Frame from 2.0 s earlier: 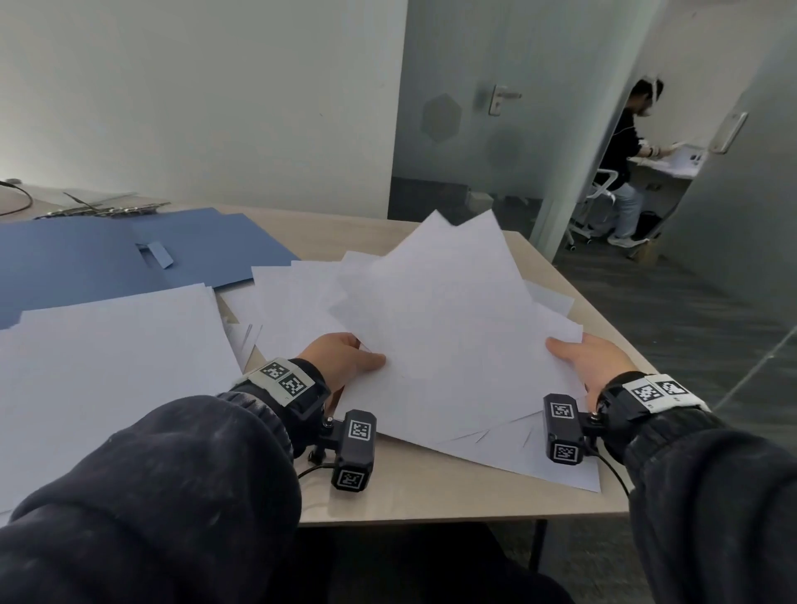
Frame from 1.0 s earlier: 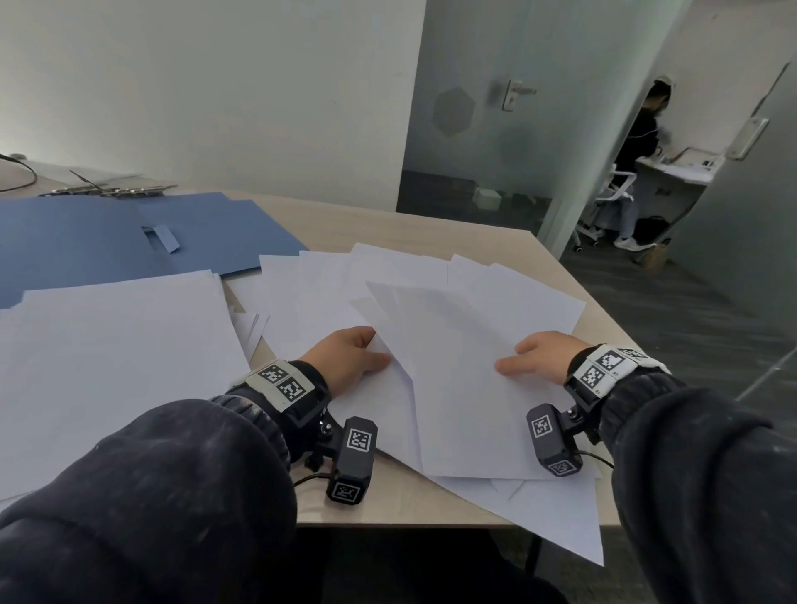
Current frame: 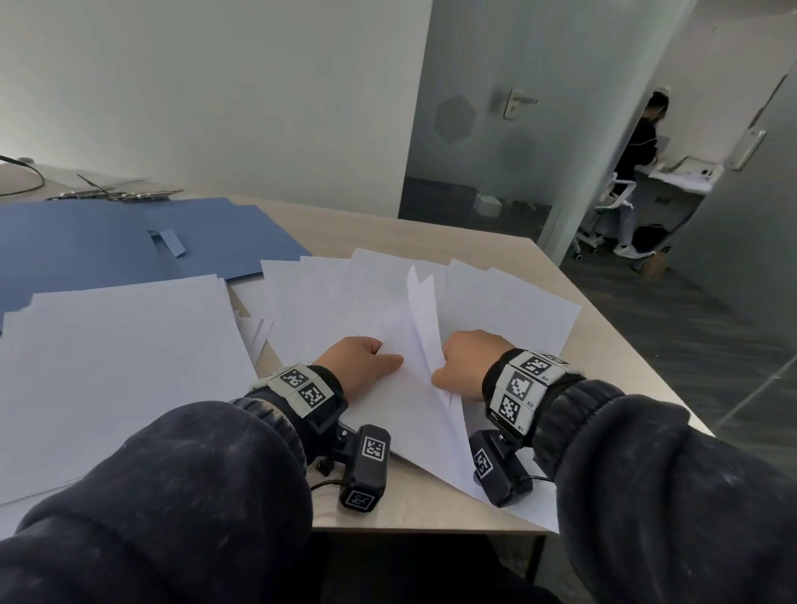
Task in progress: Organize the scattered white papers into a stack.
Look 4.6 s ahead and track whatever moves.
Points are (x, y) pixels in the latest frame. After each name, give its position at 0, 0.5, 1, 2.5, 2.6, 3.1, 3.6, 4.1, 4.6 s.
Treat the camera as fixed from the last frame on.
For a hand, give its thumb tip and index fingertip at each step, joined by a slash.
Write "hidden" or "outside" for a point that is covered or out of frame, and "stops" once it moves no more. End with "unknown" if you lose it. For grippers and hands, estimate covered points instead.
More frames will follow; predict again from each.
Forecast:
bundle of white papers: (426, 380) (420, 373) (404, 347) (415, 310) (445, 273) (480, 260) (484, 287) (483, 287) (487, 298)
left hand: (404, 359)/(388, 374) (369, 344)/(361, 340) (367, 328)/(380, 346) (359, 297)/(362, 294) (361, 302)/(366, 293) (422, 290)/(410, 272) (434, 295)/(425, 277) (440, 276)/(404, 234) (419, 310)/(425, 288)
right hand: (439, 374)/(457, 375) (451, 390)/(476, 404) (467, 395)/(476, 408) (497, 339)/(484, 345) (518, 306)/(503, 310) (545, 275)/(541, 266) (553, 292)/(536, 284) (540, 296)/(531, 283) (523, 308)/(523, 299)

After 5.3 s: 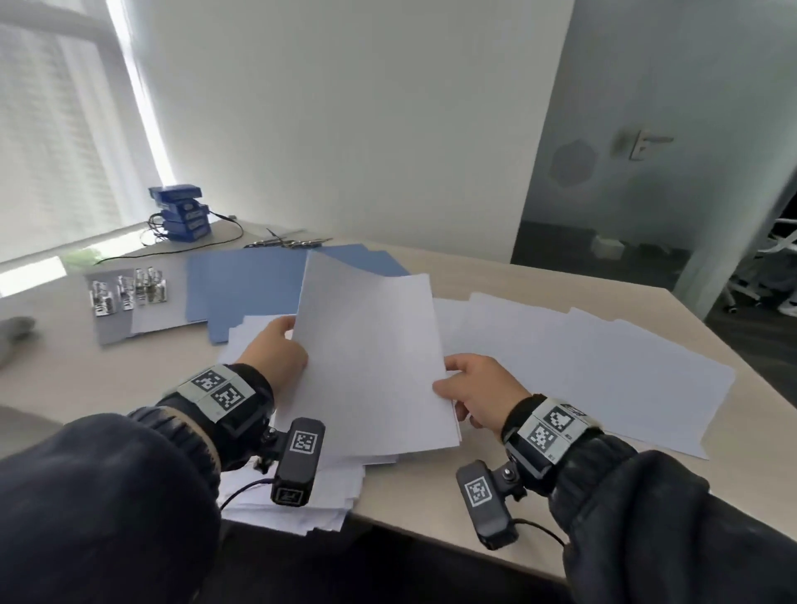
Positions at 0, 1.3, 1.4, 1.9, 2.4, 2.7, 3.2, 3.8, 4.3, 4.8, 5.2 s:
bundle of white papers: (370, 361) (304, 348) stops
sheaf of white papers: (579, 364) (558, 366) (558, 366) (553, 360) (550, 360) (546, 360) (545, 360) (545, 361) (543, 365) (546, 365) (565, 374)
left hand: (296, 357)/(312, 322) (455, 354)/(445, 353) (455, 357)/(446, 357) (454, 349)/(454, 350) (461, 352)/(455, 351) (462, 355)/(457, 353) (464, 357)/(457, 355) (465, 358)/(458, 354) (461, 344)/(439, 337) (453, 342)/(439, 347) (478, 337)/(469, 340)
right hand: (439, 385)/(429, 373) (635, 441)/(643, 399) (624, 446)/(633, 396) (606, 425)/(602, 398) (608, 418)/(605, 398) (610, 413)/(603, 393) (587, 412)/(603, 394) (605, 411)/(605, 394) (602, 425)/(601, 406) (599, 428)/(614, 422) (610, 436)/(602, 418)

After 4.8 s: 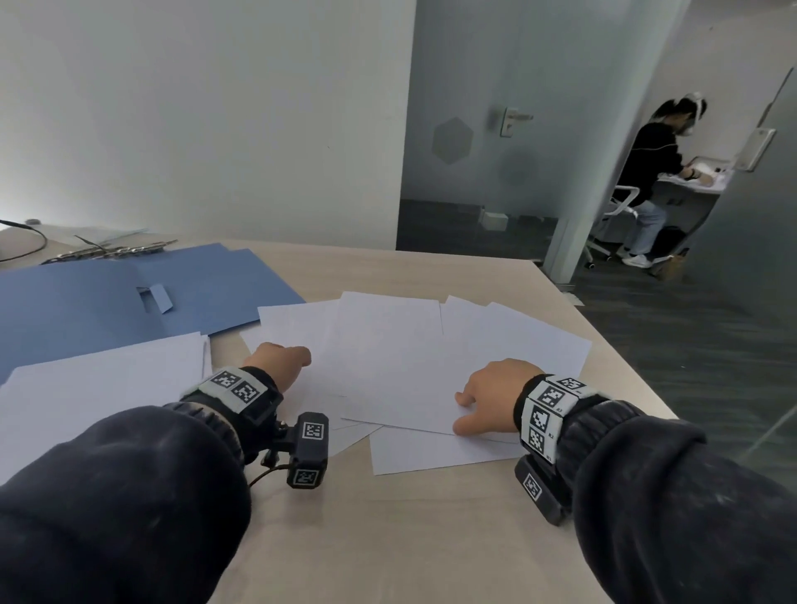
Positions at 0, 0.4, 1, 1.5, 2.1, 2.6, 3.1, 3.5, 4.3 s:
sheaf of white papers: (398, 371) (419, 379) (424, 384) (423, 380) (424, 382) (409, 373) (411, 380) (409, 380) (417, 383)
left hand: (306, 357)/(294, 363) (337, 345)/(331, 348) (353, 366)/(340, 368) (347, 377)/(345, 370) (330, 379)/(336, 372) (351, 368)/(342, 373) (340, 379)/(339, 373) (343, 378)/(341, 372) (360, 377)/(367, 364)
right hand: (456, 427)/(474, 414) (467, 434)/(464, 411) (473, 418)/(466, 393) (452, 374)/(450, 327) (511, 356)/(512, 356) (476, 368)/(477, 370) (510, 385)/(537, 362) (493, 401)/(493, 357) (481, 362)/(496, 374)

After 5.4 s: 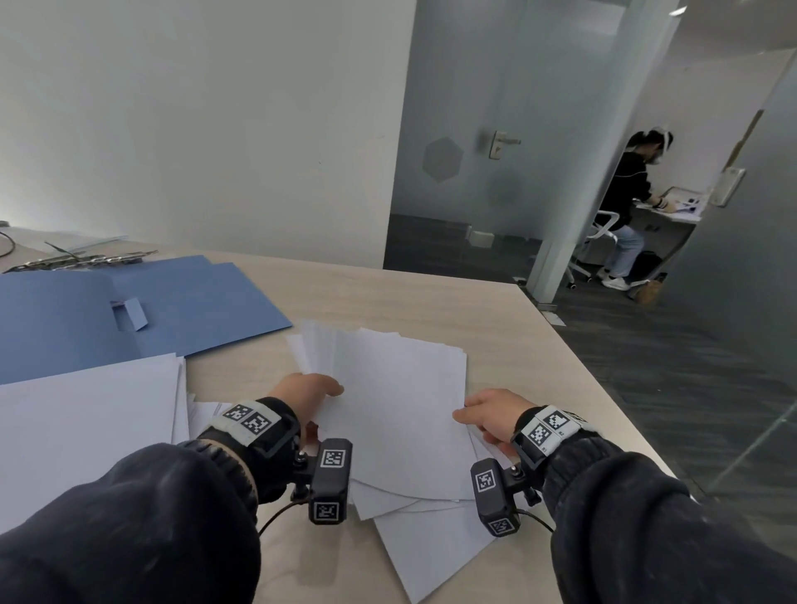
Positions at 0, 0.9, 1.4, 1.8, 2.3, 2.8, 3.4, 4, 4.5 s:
sheaf of white papers: (398, 417) (400, 425) (412, 421) (412, 418) (433, 298) (435, 342) (443, 332) (453, 326) (432, 334)
left hand: (340, 391)/(330, 394) (368, 398)/(344, 428) (358, 414)/(359, 395) (356, 406)/(356, 388) (372, 310)/(371, 289) (382, 326)/(384, 305) (385, 311)/(388, 308) (402, 327)/(388, 298) (369, 352)/(373, 343)
right hand: (456, 414)/(463, 414) (467, 417)/(459, 382) (457, 373)/(457, 377) (451, 409)/(455, 387) (476, 327)/(476, 307) (476, 340)/(485, 316) (489, 314)/(498, 295) (477, 353)/(479, 335) (456, 365)/(453, 359)

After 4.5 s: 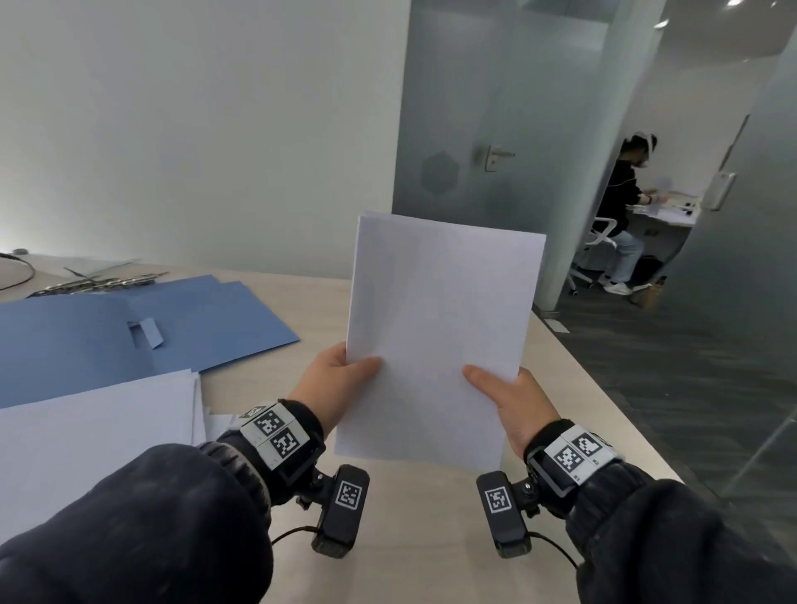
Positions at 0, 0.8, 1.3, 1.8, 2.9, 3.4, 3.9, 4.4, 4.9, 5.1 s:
sheaf of white papers: (438, 342) (83, 509) (74, 520) (45, 552) (412, 458) (476, 454) (458, 455) (453, 460) (455, 424) (463, 384)
thick pile of white papers: (100, 436) (100, 436) (100, 436) outside (408, 482) (484, 470) (485, 504) stops
left hand: (379, 361)/(383, 352) outside outside outside (352, 435)/(344, 423) (414, 438)/(410, 418) (397, 442)/(392, 417) (393, 440)/(405, 431) (388, 417)/(396, 407) (393, 374)/(403, 362)
right hand: (462, 371)/(459, 366) (175, 460)/(175, 449) (189, 468)/(202, 465) (155, 544)/(171, 551) (464, 427)/(473, 432) (540, 432)/(554, 446) (513, 422)/(535, 437) (506, 416)/(526, 419) (510, 401)/(505, 391) (524, 374)/(517, 364)

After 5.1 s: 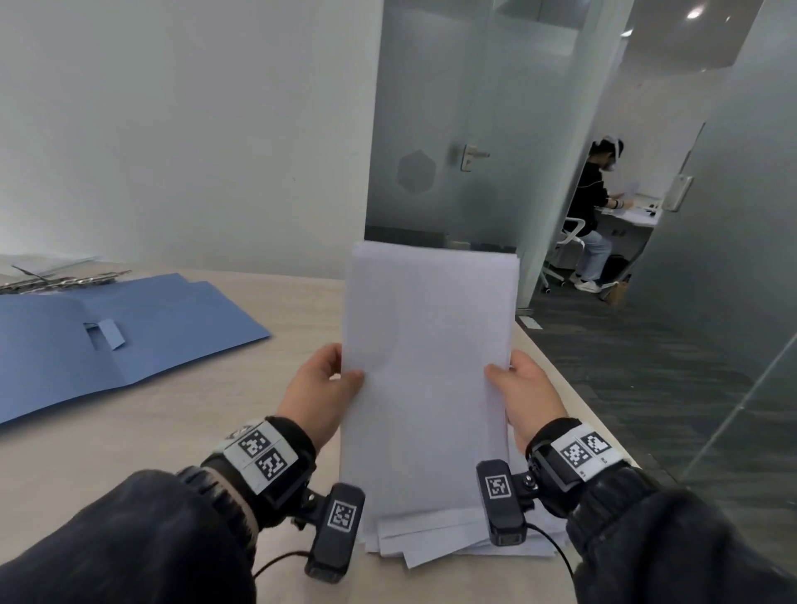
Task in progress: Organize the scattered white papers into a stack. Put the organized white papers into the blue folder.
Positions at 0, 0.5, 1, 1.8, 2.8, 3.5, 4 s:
sheaf of white papers: (427, 380) (451, 343) (449, 344) (435, 352) (446, 348) (361, 316) (251, 331)
left hand: (357, 372)/(367, 360) (398, 348)/(390, 318) (400, 348)/(398, 321) (391, 344)/(395, 334) (402, 372)/(398, 353) (318, 346)/(316, 333) (131, 339)/(117, 366)
right hand: (486, 368)/(480, 359) (501, 344)/(507, 321) (549, 232)/(539, 258) (431, 278)/(423, 227) (491, 358)/(491, 344) (414, 355)/(413, 339) (304, 350)/(295, 349)

